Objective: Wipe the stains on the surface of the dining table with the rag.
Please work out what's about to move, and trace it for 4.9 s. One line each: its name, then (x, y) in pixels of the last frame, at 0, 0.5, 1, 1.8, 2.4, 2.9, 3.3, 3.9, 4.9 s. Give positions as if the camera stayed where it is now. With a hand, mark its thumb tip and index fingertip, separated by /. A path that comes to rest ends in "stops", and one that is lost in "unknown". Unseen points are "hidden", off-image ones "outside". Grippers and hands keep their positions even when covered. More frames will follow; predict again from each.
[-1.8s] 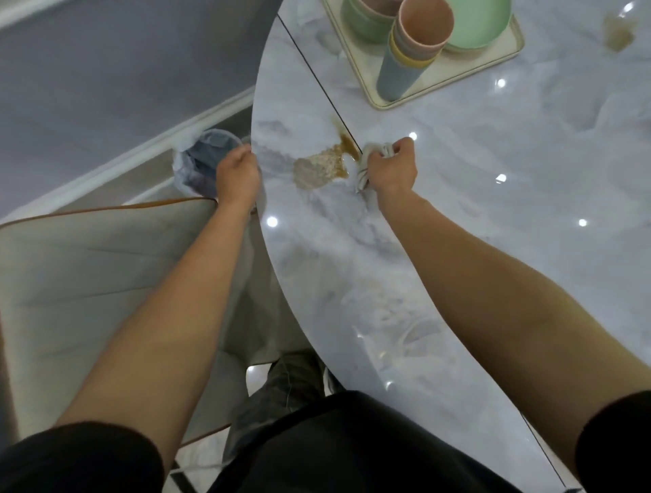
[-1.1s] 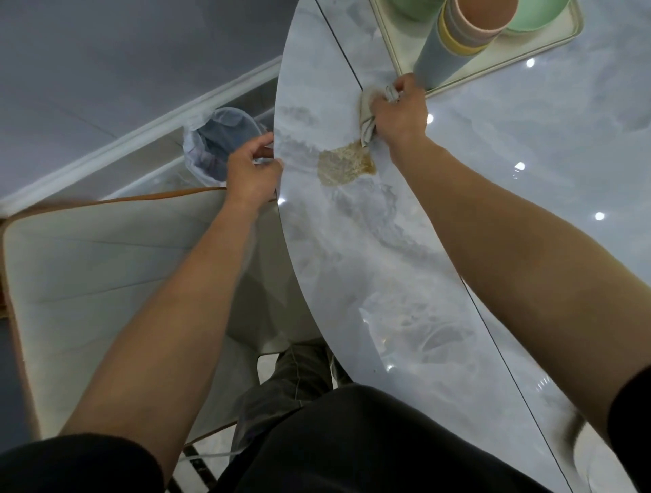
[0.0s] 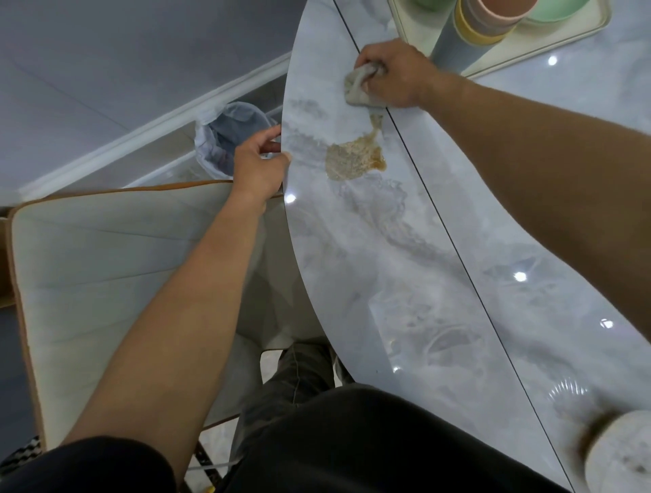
beige cleaning rag: (362, 84) (367, 141) (369, 191) (325, 139) (364, 202) (376, 201) (367, 189) (384, 291) outside
left hand: (289, 156)/(286, 130) (287, 158)/(286, 131) (287, 157)/(286, 130) (287, 156)/(287, 129) (285, 156)/(287, 131) (290, 153)/(290, 130) (290, 154)/(294, 134) (277, 212)/(285, 215) (525, 420)/(529, 434)
right hand: (372, 81)/(361, 76) (375, 140)/(366, 136) (382, 188)/(370, 184) (334, 140)/(326, 135) (377, 198)/(353, 204) (387, 202)/(379, 197) (366, 195)/(365, 191) (397, 290)/(382, 283) outside

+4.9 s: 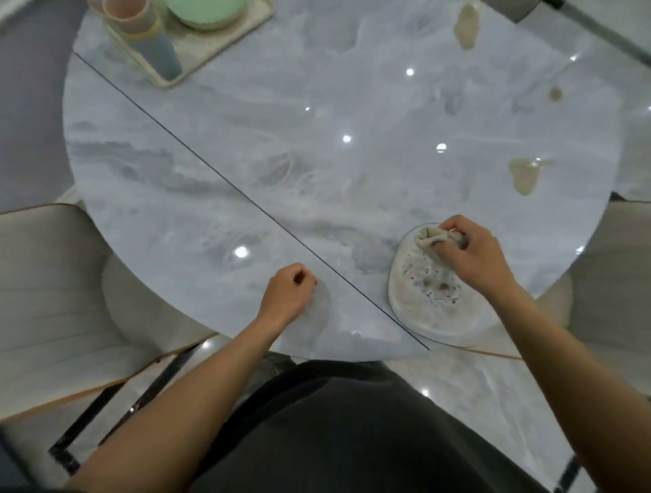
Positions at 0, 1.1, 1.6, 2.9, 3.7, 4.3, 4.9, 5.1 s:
beige cleaning rag: (437, 241) (444, 287) (452, 292) (455, 297) (487, 278) (440, 278) (456, 281) (460, 285)
left hand: (309, 275)/(315, 285) (381, 315)/(382, 315) (438, 313)/(438, 304) (439, 301)/(445, 296) (456, 249)/(473, 247) (432, 283)/(434, 281) (442, 276)/(438, 276) (447, 272)/(449, 281)
right hand: (437, 243)/(438, 239) (463, 265)/(459, 266) (467, 289)/(457, 271) (471, 294)/(456, 284) (502, 242)/(501, 250) (449, 271)/(444, 268) (457, 273)/(466, 271) (459, 275)/(466, 279)

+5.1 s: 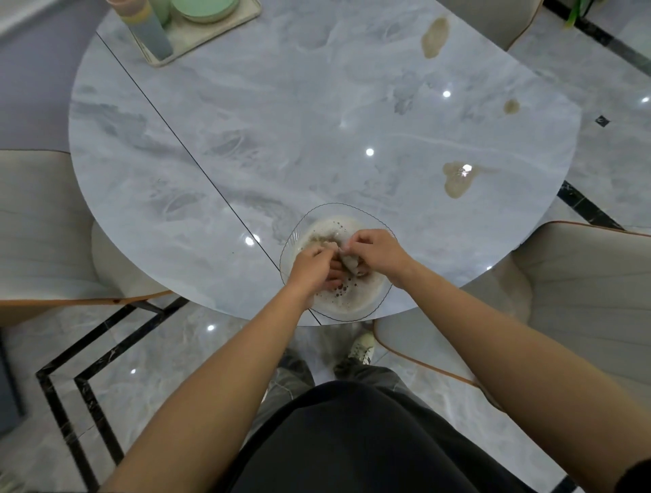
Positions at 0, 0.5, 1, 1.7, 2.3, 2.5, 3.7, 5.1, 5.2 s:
beige cleaning rag: (346, 260) (338, 262) (335, 261) (330, 260) (333, 269) (332, 275) (331, 254) (334, 257) (336, 258)
left hand: (335, 246)/(341, 257) (331, 263)/(340, 262) (294, 257)/(295, 257) (302, 228)/(294, 239) (322, 234)/(322, 239) (325, 254)/(319, 244) (312, 232)/(339, 243) (340, 237)/(344, 245) (343, 240)/(342, 247)
right hand: (346, 250)/(348, 254) (345, 269)/(348, 264) (371, 229)/(362, 226) (366, 214)/(353, 206) (336, 256)/(337, 244) (353, 259)/(354, 246) (344, 255)/(335, 235) (398, 242)/(391, 239) (400, 243)/(392, 239)

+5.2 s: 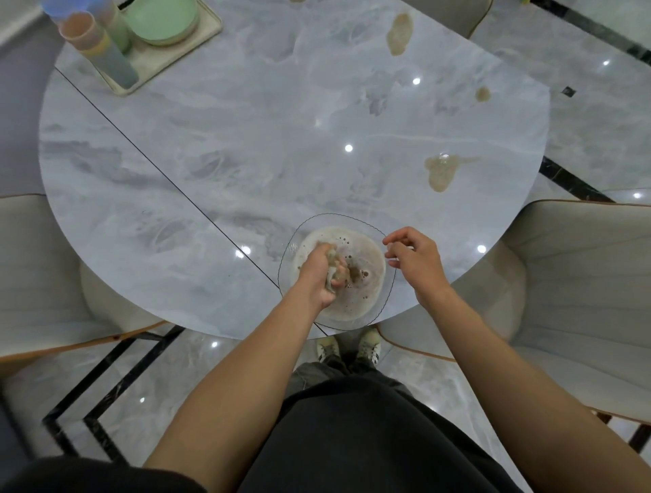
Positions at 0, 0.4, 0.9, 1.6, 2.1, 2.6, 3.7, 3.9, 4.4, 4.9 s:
beige cleaning rag: (334, 269) (339, 272) (330, 267) (338, 273) (345, 275) (345, 278) (335, 268) (334, 264) (329, 269) (327, 267)
left hand: (338, 250)/(338, 258) (340, 247)/(344, 254) (338, 246)/(337, 254) (340, 248)/(344, 258) (354, 261)/(361, 254) (356, 256)/(363, 256) (331, 230)/(341, 252) (327, 222)/(332, 246) (324, 233)/(332, 255) (315, 241)/(344, 245)
right hand: (394, 246)/(386, 244) (396, 246)/(389, 244) (399, 246)/(391, 244) (401, 254)/(393, 252) (405, 254)/(397, 253) (410, 253)/(402, 253) (409, 247)/(401, 245) (410, 251)/(401, 249) (406, 256)/(399, 251) (335, 275)/(335, 253)

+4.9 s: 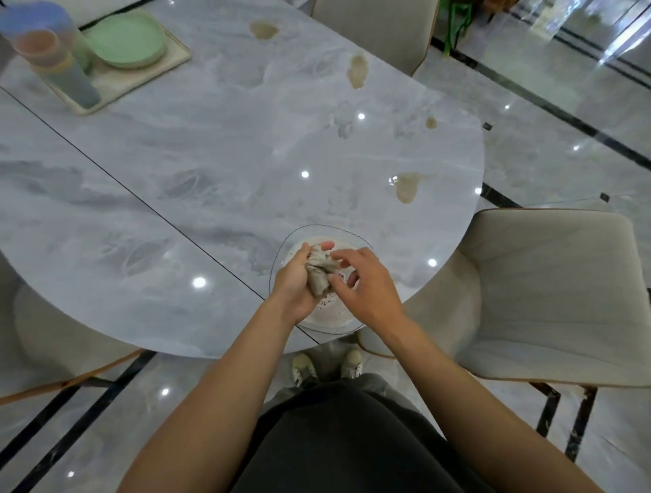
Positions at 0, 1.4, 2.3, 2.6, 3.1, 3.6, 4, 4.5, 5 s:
beige cleaning rag: (320, 270) (421, 169) (445, 111) (436, 116) (411, 117) (407, 112) (418, 94) (399, 129) (413, 193)
left hand: (306, 247)/(333, 250) (382, 148)/(385, 151) (448, 65)/(441, 69) (422, 58)/(410, 77) (408, 66)/(408, 81) (382, 52)/(392, 61) (423, 32)/(434, 42) (381, 63)/(378, 84) (380, 168)/(378, 168)
right hand: (331, 276)/(329, 256) (442, 131)/(436, 128) (478, 111)/(459, 119) (473, 91)/(470, 101) (423, 150)/(433, 133) (436, 153)/(443, 154) (431, 204)/(431, 201) (429, 162)/(429, 165) (451, 206)/(455, 201)

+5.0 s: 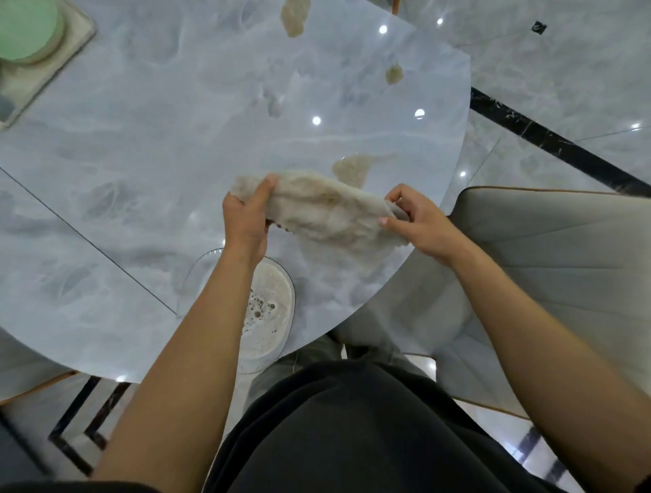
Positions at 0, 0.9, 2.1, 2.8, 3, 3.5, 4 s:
beige cleaning rag: (325, 211) (338, 177) (360, 156) (384, 99) (385, 96) (382, 76) (343, 69)
left hand: (277, 184)/(273, 185) (309, 185)/(309, 161) (404, 154)/(379, 118) (436, 97)/(413, 59) (438, 86)/(411, 53) (423, 59)/(397, 36) (373, 50)/(350, 30)
right hand: (380, 221)/(387, 214) (380, 182)/(375, 166) (445, 119)/(456, 89) (444, 114)/(457, 87) (445, 113)/(457, 87) (440, 121)/(454, 91) (439, 122)/(453, 92)

